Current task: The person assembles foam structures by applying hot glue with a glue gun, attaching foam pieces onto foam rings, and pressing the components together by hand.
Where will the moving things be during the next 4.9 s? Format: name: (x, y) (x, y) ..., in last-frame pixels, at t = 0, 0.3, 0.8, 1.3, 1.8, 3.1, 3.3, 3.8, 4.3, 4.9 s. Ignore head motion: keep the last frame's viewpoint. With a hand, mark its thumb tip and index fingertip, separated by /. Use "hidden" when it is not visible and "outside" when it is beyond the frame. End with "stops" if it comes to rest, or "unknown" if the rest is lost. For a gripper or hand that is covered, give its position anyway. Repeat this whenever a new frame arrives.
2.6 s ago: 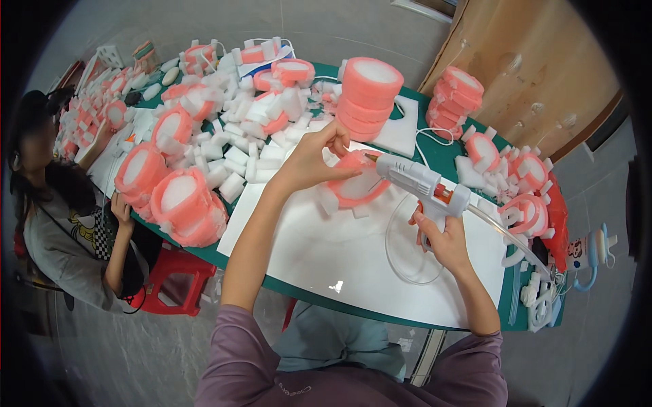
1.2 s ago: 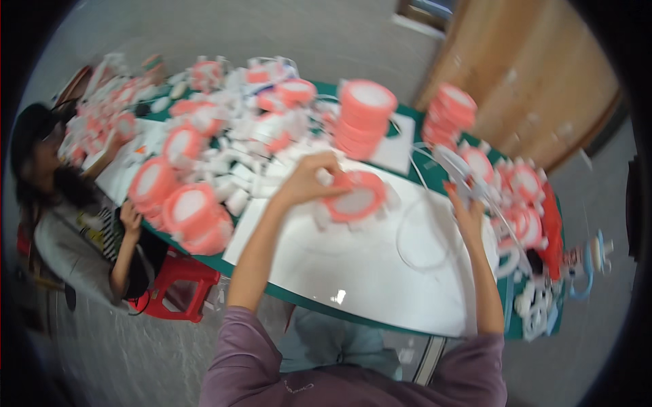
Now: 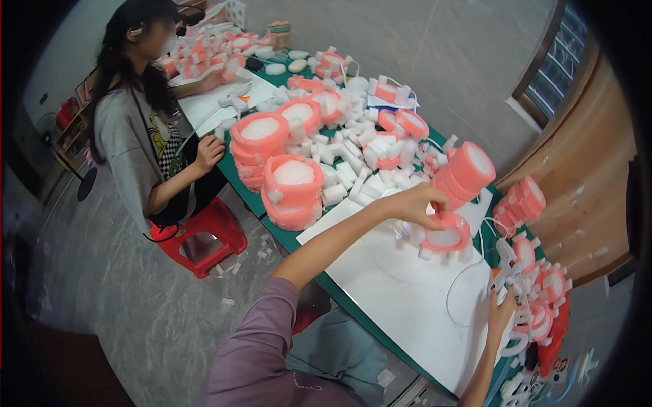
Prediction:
pink foam ring with white center and tabs: (445, 233) (440, 231) (443, 231) (437, 234) (446, 233) (432, 232) (430, 236) (437, 232) stops
curved white foam sheet: hidden hidden hidden hidden hidden hidden hidden (370, 102) (377, 89) (405, 99)
left hand: (440, 229)/(440, 217) (435, 230)/(433, 219) (436, 236)/(439, 224) (433, 240)/(441, 230) (436, 238)/(441, 226) (432, 243)/(443, 226) (437, 244)/(447, 224) (431, 239)/(439, 226) (427, 234)/(432, 222) (431, 232)/(432, 222)
right hand: (497, 290)/(508, 285) (470, 281)/(481, 256) (390, 110)/(386, 102) (368, 133)/(370, 130) (355, 98)/(348, 52) (370, 128)/(373, 120) (371, 127)/(371, 117) (364, 109)/(373, 103) (373, 96)/(374, 89) (403, 109)/(408, 93)

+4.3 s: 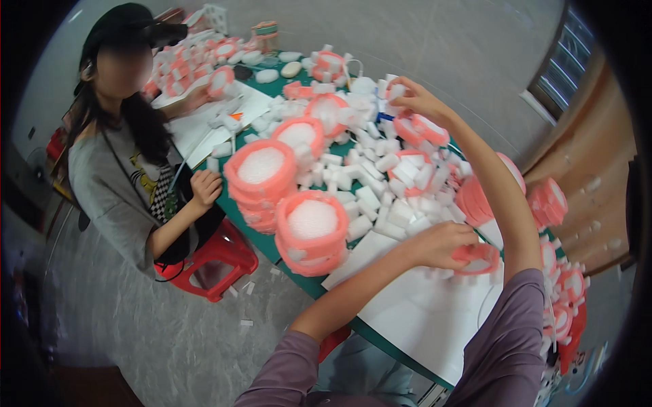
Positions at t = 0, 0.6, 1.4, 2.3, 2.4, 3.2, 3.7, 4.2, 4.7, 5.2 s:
curved white foam sheet: (397, 95) (445, 117) (551, 285) (503, 263) (502, 260) (491, 257) (493, 261) (491, 265) (487, 260) (487, 260)
left hand: (463, 264)/(469, 252) (467, 263)/(469, 252) (457, 269)/(462, 257) (458, 264)/(461, 251) (464, 262)/(465, 249) (463, 262)/(465, 247) (465, 262)/(482, 236) (467, 265)/(489, 246) (469, 260)/(487, 241) (468, 263)/(493, 241)
right hand: (393, 104)/(393, 94) (442, 131)/(446, 110) (549, 301)/(580, 264) (498, 272)/(511, 251) (496, 268)/(508, 248) (486, 265)/(494, 245) (485, 269)/(495, 252) (485, 267)/(493, 254) (484, 260)/(493, 246) (487, 260)/(494, 246)

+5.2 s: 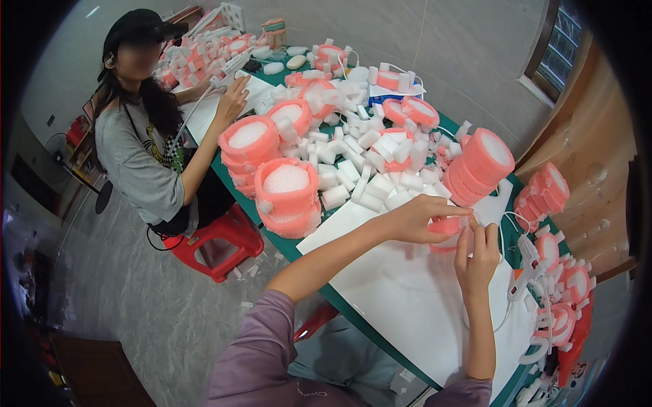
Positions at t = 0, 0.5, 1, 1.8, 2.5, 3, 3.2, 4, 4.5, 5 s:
left hand: (445, 236)/(471, 213) (448, 239)/(470, 216) (458, 244)/(473, 222) (445, 246)/(464, 217) (442, 237)/(467, 217) (443, 236)/(467, 216) (445, 235)/(467, 217) (443, 240)/(469, 218) (444, 237)/(471, 216) (445, 242)/(471, 221)
right hand: (466, 234)/(473, 219) (474, 238)/(478, 223) (469, 240)/(476, 217) (466, 250)/(475, 220) (469, 264)/(471, 223) (469, 264)/(471, 221) (474, 259)/(474, 218) stops

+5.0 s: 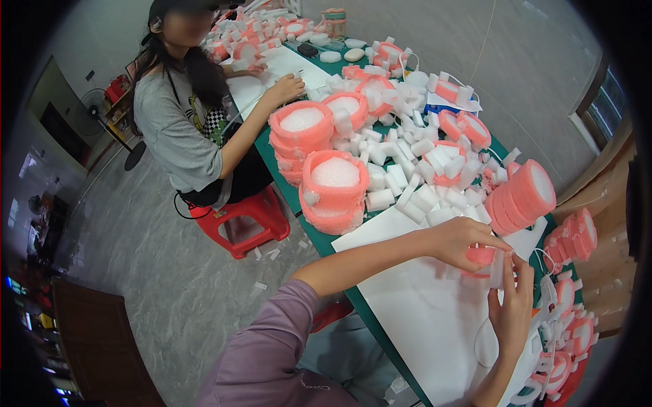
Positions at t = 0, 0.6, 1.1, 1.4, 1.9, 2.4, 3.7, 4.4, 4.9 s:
curved white foam sheet: (497, 269) (498, 270) (503, 264) (500, 266) (506, 266) (507, 269) (485, 244) (491, 251) (496, 251)
left hand: (479, 267)/(507, 251) (477, 269)/(509, 248) (471, 268)/(484, 250) (469, 267)/(482, 250) (444, 267)/(473, 243) (448, 263)/(468, 246) (432, 252)/(462, 236) (434, 255)/(458, 239) (443, 260)/(466, 238)
right hand: (501, 293)/(510, 252) (499, 295)/(513, 257) (503, 291)/(515, 257) (500, 291)/(511, 260) (505, 290)/(516, 258) (503, 289)/(512, 255) (529, 275)/(529, 265) (498, 287)/(507, 283) (521, 271)/(527, 247)

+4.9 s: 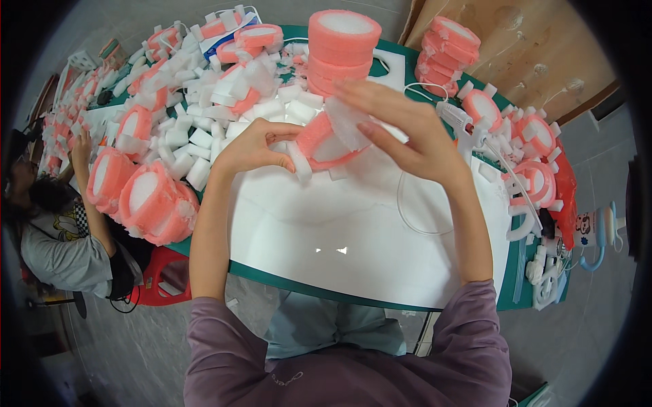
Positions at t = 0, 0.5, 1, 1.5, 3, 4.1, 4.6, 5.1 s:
pink foam ring with white center and tabs: (332, 139) (328, 141) (331, 140) (342, 135) (345, 118) (333, 106) (339, 100) (318, 104)
curved white foam sheet: (348, 122) (344, 128) (355, 129) (372, 116) (381, 101) (371, 87) (382, 78) (362, 81)
left hand: (293, 175)/(305, 135) (292, 174)/(306, 135) (299, 170)/(315, 133) (307, 175)/(327, 114) (323, 129)/(311, 88) (305, 114)/(305, 92) (314, 125)/(317, 98) (297, 126)/(301, 103)
right hand: (370, 123)/(352, 93) (356, 127)/(334, 113) (360, 128)/(345, 113) (373, 134)/(358, 101) (389, 128)/(376, 79) (381, 130)/(377, 104) (381, 119)/(381, 96) (363, 124)/(361, 105)

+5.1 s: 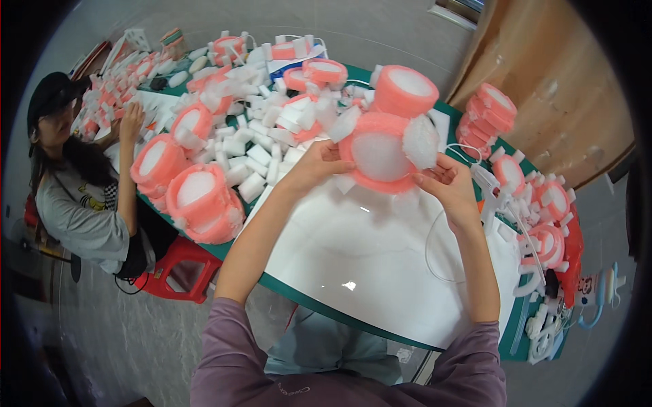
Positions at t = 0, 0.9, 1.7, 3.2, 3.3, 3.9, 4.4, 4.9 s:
pink foam ring with white center and tabs: (381, 154) (382, 160) (381, 166) (380, 145) (377, 141) (372, 153) (388, 153) (404, 189)
curved white foam sheet: (421, 141) (420, 150) (420, 152) (433, 133) (432, 130) (428, 130) (427, 128) (435, 175)
left hand: (358, 168)/(364, 148) (357, 172)/(361, 148) (355, 178)/(362, 145) (339, 160)/(354, 126) (337, 159)/(343, 113) (328, 156)/(337, 95) (350, 185)/(354, 112) (372, 213)/(381, 145)
right hand: (417, 180)/(417, 162) (414, 184)/(411, 166) (415, 188)/(407, 169) (415, 172)/(426, 132) (414, 185)/(428, 128) (404, 219)/(419, 134) (421, 188)/(435, 137) (422, 222)/(435, 180)

